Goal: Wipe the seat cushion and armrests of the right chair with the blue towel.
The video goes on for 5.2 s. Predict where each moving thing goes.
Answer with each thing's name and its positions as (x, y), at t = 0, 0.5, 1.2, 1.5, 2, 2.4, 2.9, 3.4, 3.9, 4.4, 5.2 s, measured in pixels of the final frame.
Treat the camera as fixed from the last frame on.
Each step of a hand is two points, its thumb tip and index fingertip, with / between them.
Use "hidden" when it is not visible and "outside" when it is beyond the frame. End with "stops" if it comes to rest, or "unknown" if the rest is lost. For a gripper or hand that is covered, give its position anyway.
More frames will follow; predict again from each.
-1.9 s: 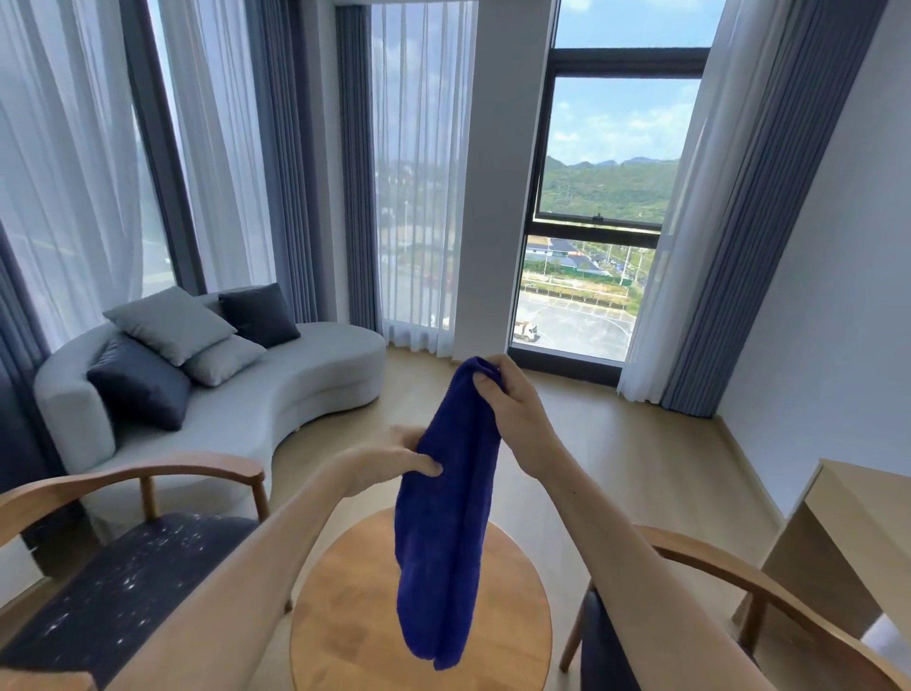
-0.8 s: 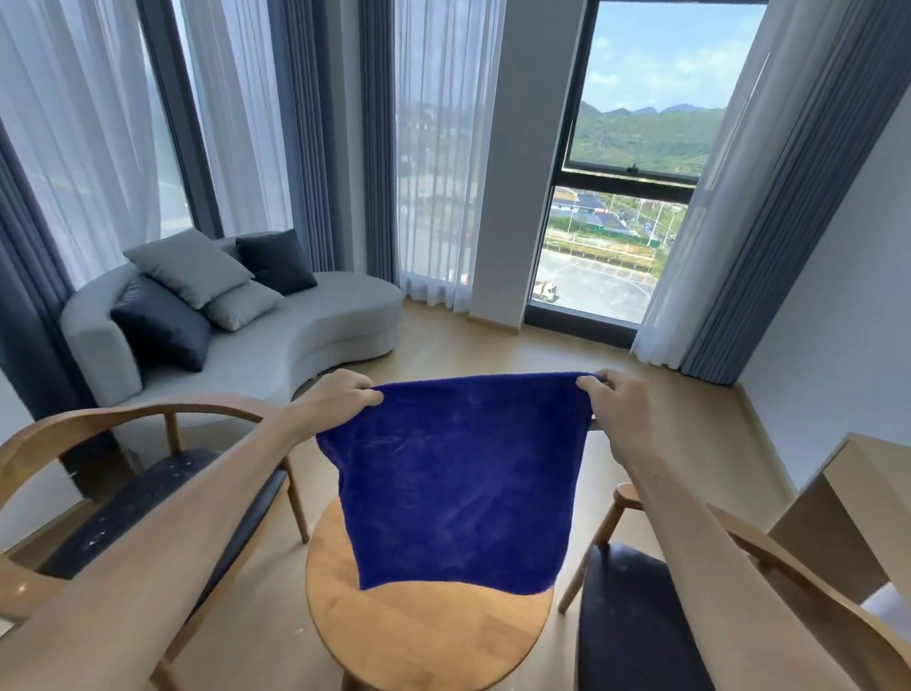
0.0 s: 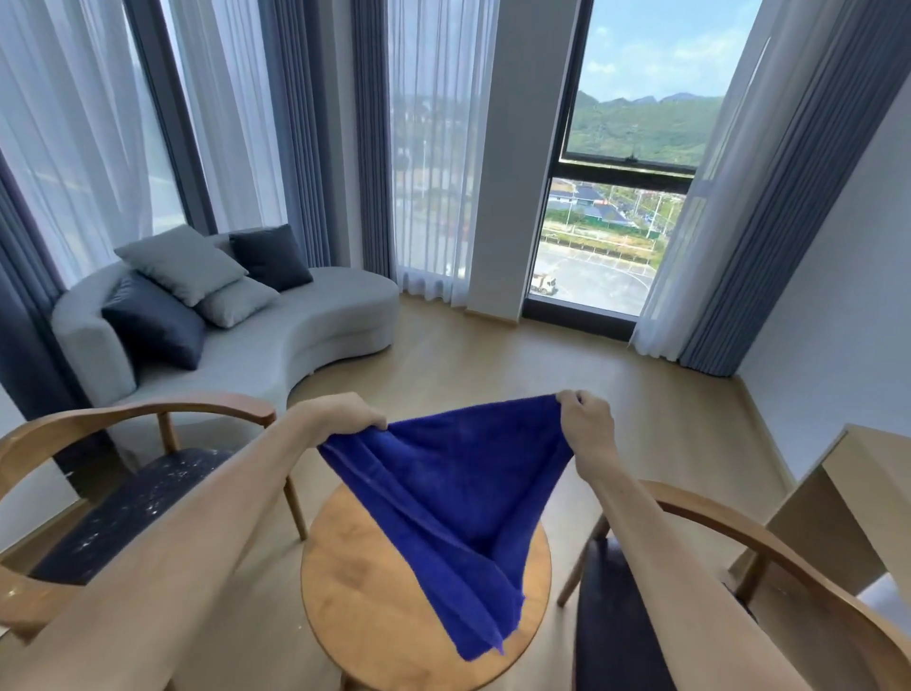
blue towel: (463, 506) (455, 484) (459, 506) (459, 513) (498, 511) (492, 451) (486, 489) (481, 455) (475, 500) (519, 441) (498, 492)
left hand: (383, 425)/(375, 439) (424, 415)/(431, 427) (451, 412)/(463, 422) (455, 405)/(468, 412) (450, 439)/(453, 400) (456, 389)/(465, 384) (433, 387)/(439, 389) (451, 383)/(459, 383) (487, 385)/(487, 374) (468, 455)/(479, 448) (432, 426)/(445, 441)
right hand: (566, 394)/(551, 409) (527, 405)/(512, 415) (481, 416)/(470, 420) (473, 428)/(474, 415) (515, 399)/(496, 394) (568, 389)/(553, 380) (555, 389)/(542, 384) (565, 392)/(546, 387) (498, 396)/(497, 400) (545, 355)/(535, 344) (544, 466)/(545, 468)

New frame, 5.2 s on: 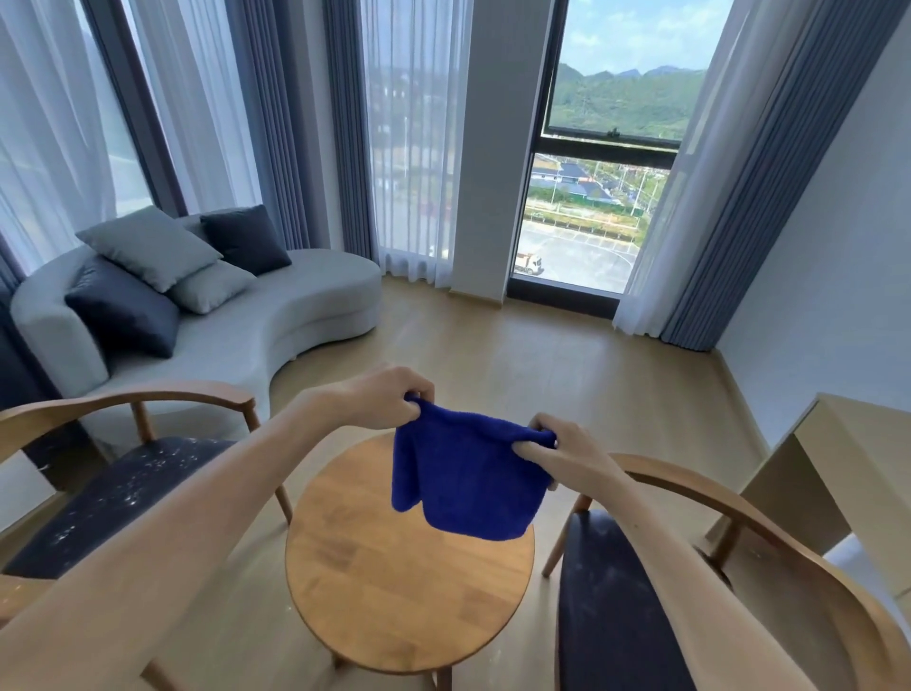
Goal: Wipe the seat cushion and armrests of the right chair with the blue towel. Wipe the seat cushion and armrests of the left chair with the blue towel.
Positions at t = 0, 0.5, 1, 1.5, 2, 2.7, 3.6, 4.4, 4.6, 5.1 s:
blue towel: (473, 470) (442, 480) (429, 485) (468, 472) (457, 469) (385, 481) outside (6, 406) (37, 405) (37, 417)
left hand: (405, 406)/(418, 420) (421, 412)/(424, 427) (430, 411)/(425, 427) (431, 435)/(395, 430) (418, 418)/(426, 412) (356, 417)/(371, 435) outside (9, 370)/(4, 365) (50, 373)/(46, 369) (62, 397)/(70, 399)
right hand: (520, 443)/(520, 444) (495, 475)/(482, 473) (476, 476)/(462, 476) (511, 427)/(487, 409) (499, 413)/(483, 418) (353, 470)/(366, 434) outside (14, 381)/(36, 363) (55, 385)/(68, 368) outside/(72, 392)

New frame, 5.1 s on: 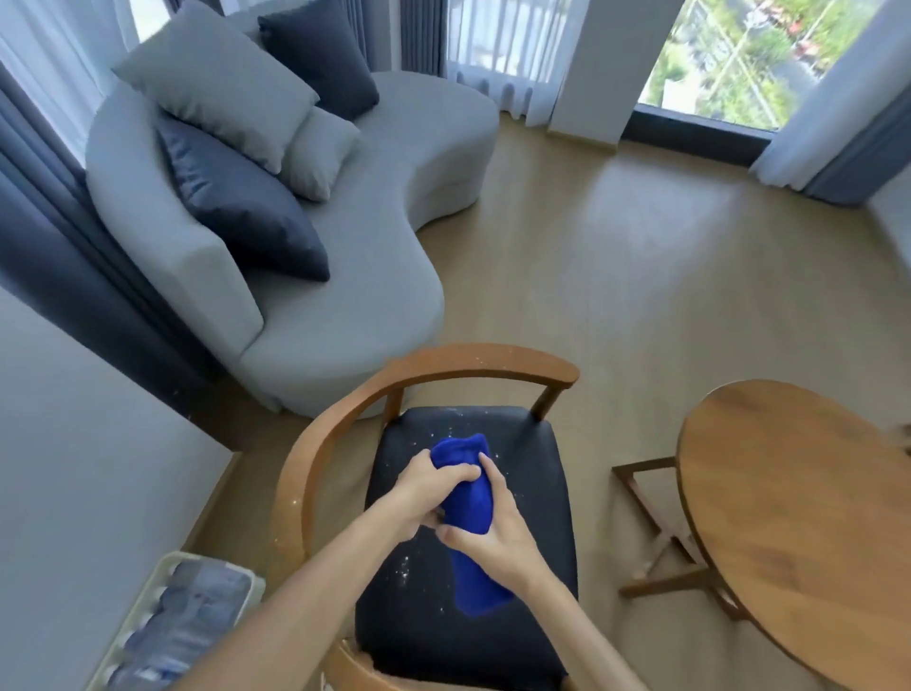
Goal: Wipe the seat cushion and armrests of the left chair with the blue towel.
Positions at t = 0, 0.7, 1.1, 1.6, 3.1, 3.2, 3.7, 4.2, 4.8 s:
blue towel: (471, 516) (500, 460) (516, 438) (438, 425) (451, 509) (387, 559) (544, 537) (549, 529) (398, 589)
left hand: (479, 471)/(459, 457) (409, 380)/(396, 353) (404, 380)/(391, 346) (402, 387)/(386, 356) (403, 387)/(390, 351) (397, 392)/(388, 352) (372, 409)/(365, 377) (345, 396)/(333, 380) (353, 404)/(352, 396)
right hand: (437, 530)/(475, 454) (485, 467)/(507, 426) (496, 442)/(520, 413) (428, 431)/(440, 410) (443, 532)/(447, 498) (393, 584)/(383, 549) (533, 539)/(553, 513) (537, 533)/(551, 503) (421, 606)/(391, 588)

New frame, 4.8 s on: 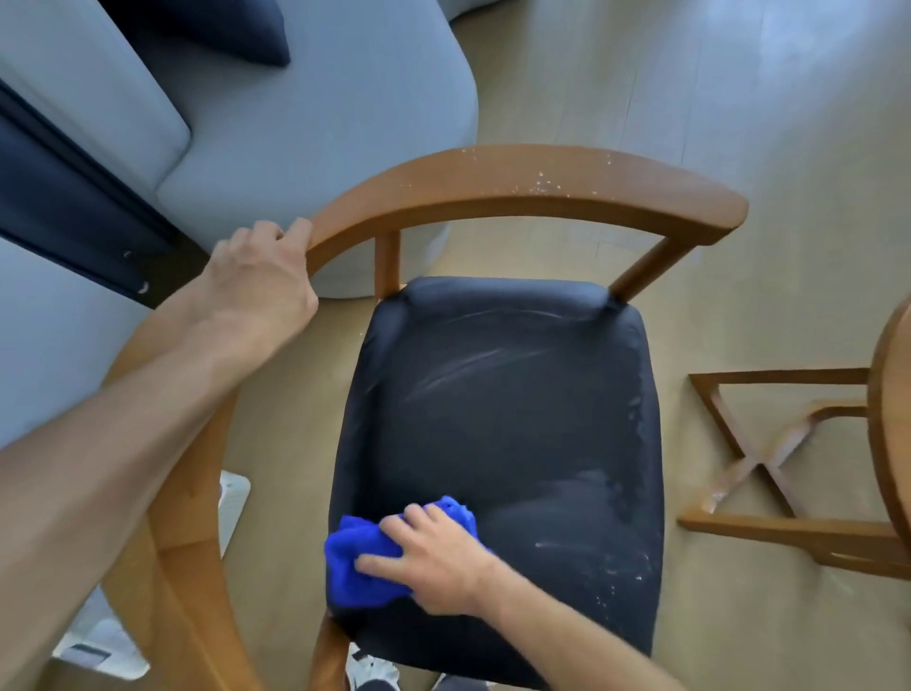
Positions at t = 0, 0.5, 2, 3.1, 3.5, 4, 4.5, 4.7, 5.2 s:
blue towel: (387, 556) (466, 513) (579, 637) (553, 473) (373, 596) (487, 333) (382, 368) (393, 348) (490, 392)
left hand: (292, 255)/(291, 240) (284, 263)/(283, 240) (292, 263)/(303, 214) (294, 268)/(302, 217) (292, 266)/(299, 212) stops
right hand: (422, 581)/(375, 554) (464, 550)/(456, 493) (615, 683)/(560, 651) (568, 491)/(537, 457) (401, 630)/(362, 599) (479, 340)/(487, 301) (361, 358)/(348, 335) (381, 349)/(370, 318) (499, 400)/(472, 369)

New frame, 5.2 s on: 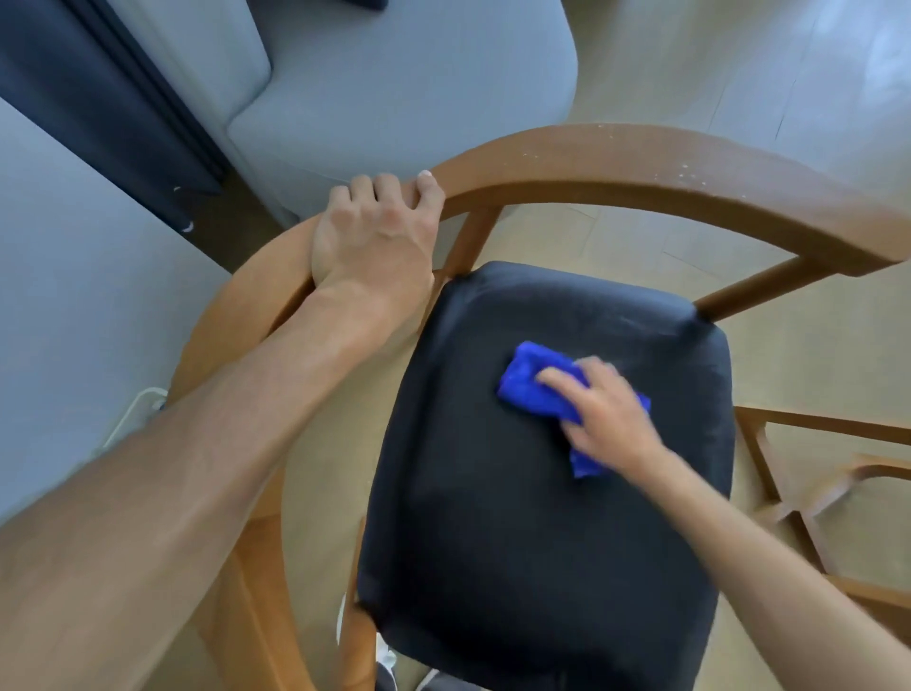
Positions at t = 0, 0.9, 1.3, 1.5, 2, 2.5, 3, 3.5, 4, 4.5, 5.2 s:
blue towel: (562, 396) (687, 368) (540, 294) (707, 336) (656, 578) (540, 469) (513, 145) (496, 142) (903, 295) (722, 136) (867, 193)
left hand: (404, 226)/(415, 159) (427, 210)/(407, 156) (427, 209)/(397, 169) (416, 227)/(395, 215) (419, 208)/(393, 159) (430, 234)/(412, 151) (421, 197)/(398, 135) (452, 174)/(434, 128) (535, 193)/(497, 114) (515, 204)/(493, 124) (505, 210)/(491, 130)
right hand: (571, 407)/(546, 368) (671, 366)/(710, 340) (541, 302)/(534, 261) (701, 346)/(708, 303) (656, 628)/(641, 558) (529, 465)/(539, 412) (477, 136)/(533, 42) (475, 160)/(478, 113) (903, 272)/outside (682, 125)/(726, 66) (834, 177)/(869, 149)

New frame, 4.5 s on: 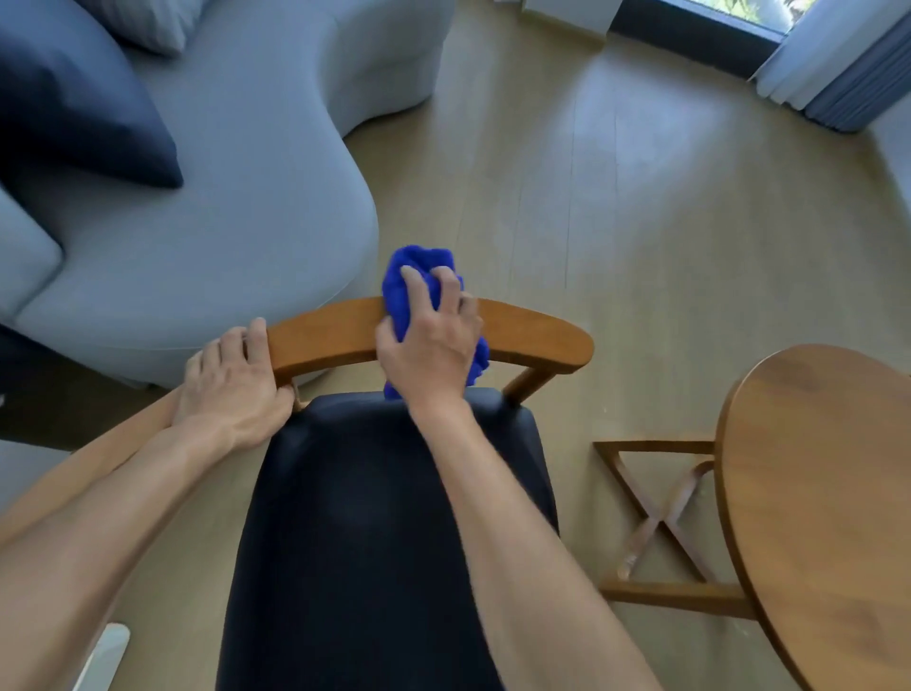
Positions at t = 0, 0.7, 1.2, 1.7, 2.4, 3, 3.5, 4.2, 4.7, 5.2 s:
blue towel: (427, 311) (541, 328) (461, 436) (523, 458) (428, 438) (283, 496) (516, 523) (539, 498) (309, 573) (328, 547)
left hand: (291, 378)/(257, 317) (283, 384)/(257, 321) (278, 384)/(250, 318) (281, 385)/(245, 339) (275, 387)/(243, 337) (270, 391)/(246, 338) (274, 386)/(245, 337) (276, 386)/(246, 337) (283, 399)/(256, 319) (357, 549)/(318, 498)
right hand: (393, 310)/(415, 263) (518, 321)/(534, 297) (455, 443)/(448, 407) (513, 432)/(535, 416) (437, 448)/(414, 419) (262, 523)/(239, 512) (502, 529)/(514, 491) (539, 495)/(545, 462) (376, 564)/(383, 524) (459, 581)/(479, 539)

